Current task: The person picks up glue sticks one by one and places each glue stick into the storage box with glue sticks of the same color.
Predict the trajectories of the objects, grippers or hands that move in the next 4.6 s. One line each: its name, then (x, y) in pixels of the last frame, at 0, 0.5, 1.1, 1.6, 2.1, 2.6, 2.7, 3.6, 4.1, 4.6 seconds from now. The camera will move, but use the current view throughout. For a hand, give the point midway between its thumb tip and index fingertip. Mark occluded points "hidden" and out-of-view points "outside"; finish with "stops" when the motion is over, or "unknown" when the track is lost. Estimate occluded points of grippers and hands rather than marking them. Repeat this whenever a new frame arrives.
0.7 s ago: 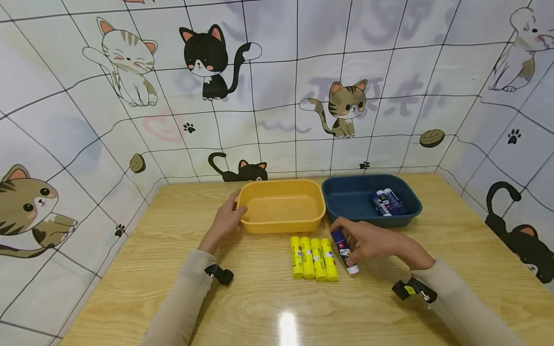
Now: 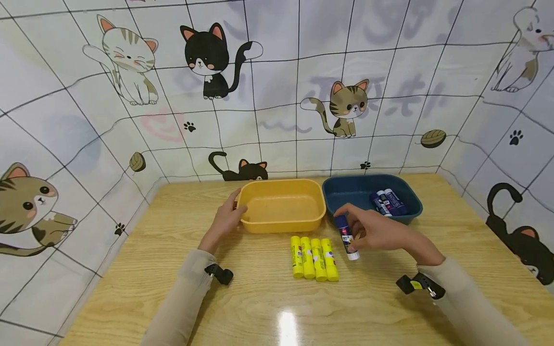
dark blue glue stick: (347, 237) (354, 211) (363, 192) (361, 200) (364, 202) (364, 203) (363, 203) (366, 203) (370, 206) (370, 206)
right hand: (345, 232) (352, 207) (359, 188) (359, 195) (362, 199) (361, 201) (361, 201) (365, 201) (367, 198) (363, 191)

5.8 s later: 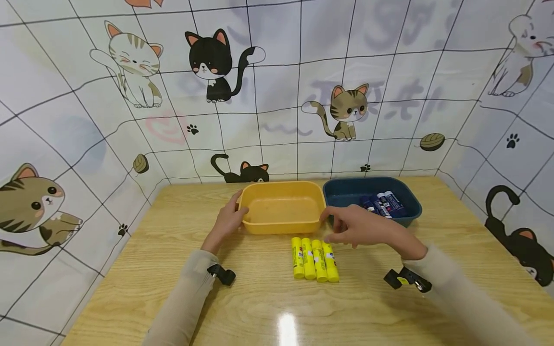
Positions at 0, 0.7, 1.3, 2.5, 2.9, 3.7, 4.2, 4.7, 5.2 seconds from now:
yellow glue stick: (331, 260) (331, 260) (331, 260) (331, 260) (331, 259) (330, 253) (328, 248) (327, 242) (326, 223)
right hand: (327, 233) (319, 243) (323, 252) (328, 258) (328, 257) (328, 251) (325, 246) (326, 239) (324, 221)

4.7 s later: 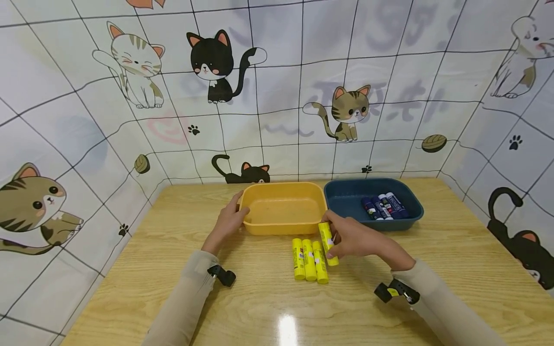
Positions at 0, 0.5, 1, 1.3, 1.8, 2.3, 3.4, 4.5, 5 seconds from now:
yellow glue stick: (328, 243) (327, 224) (319, 199) (316, 190) (314, 185) (313, 191) (310, 202) (310, 212) (314, 210)
right hand: (327, 241) (325, 222) (318, 197) (315, 189) (312, 183) (311, 188) (307, 198) (308, 208) (308, 203)

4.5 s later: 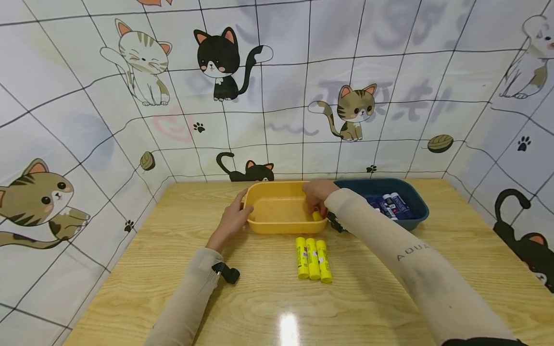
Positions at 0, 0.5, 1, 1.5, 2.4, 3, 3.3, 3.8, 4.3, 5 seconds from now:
yellow glue stick: (324, 260) (324, 260) (324, 260) (324, 260) (324, 260) (324, 262) (324, 261) (326, 260) (328, 258) (326, 249)
right hand: (312, 207) (311, 201) (305, 201) (319, 234) (319, 250) (321, 255) (321, 255) (322, 255) (324, 252) (324, 244)

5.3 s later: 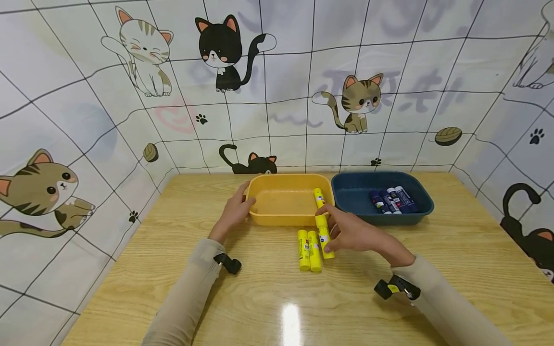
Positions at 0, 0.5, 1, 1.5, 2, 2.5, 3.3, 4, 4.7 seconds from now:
yellow glue stick: (325, 236) (323, 230) (319, 212) (312, 192) (309, 183) (304, 173) (301, 182) (307, 198) (309, 200)
right hand: (323, 232) (322, 226) (318, 209) (311, 187) (308, 179) (303, 169) (300, 176) (305, 190) (308, 193)

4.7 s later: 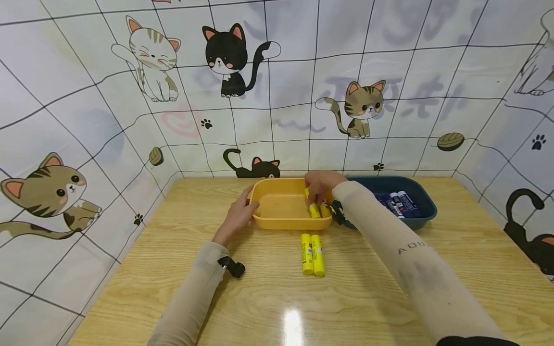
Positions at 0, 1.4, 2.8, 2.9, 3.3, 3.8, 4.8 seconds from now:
right hand: (311, 197) (314, 200) (318, 211) (320, 216) (323, 234) (323, 244) (318, 250)

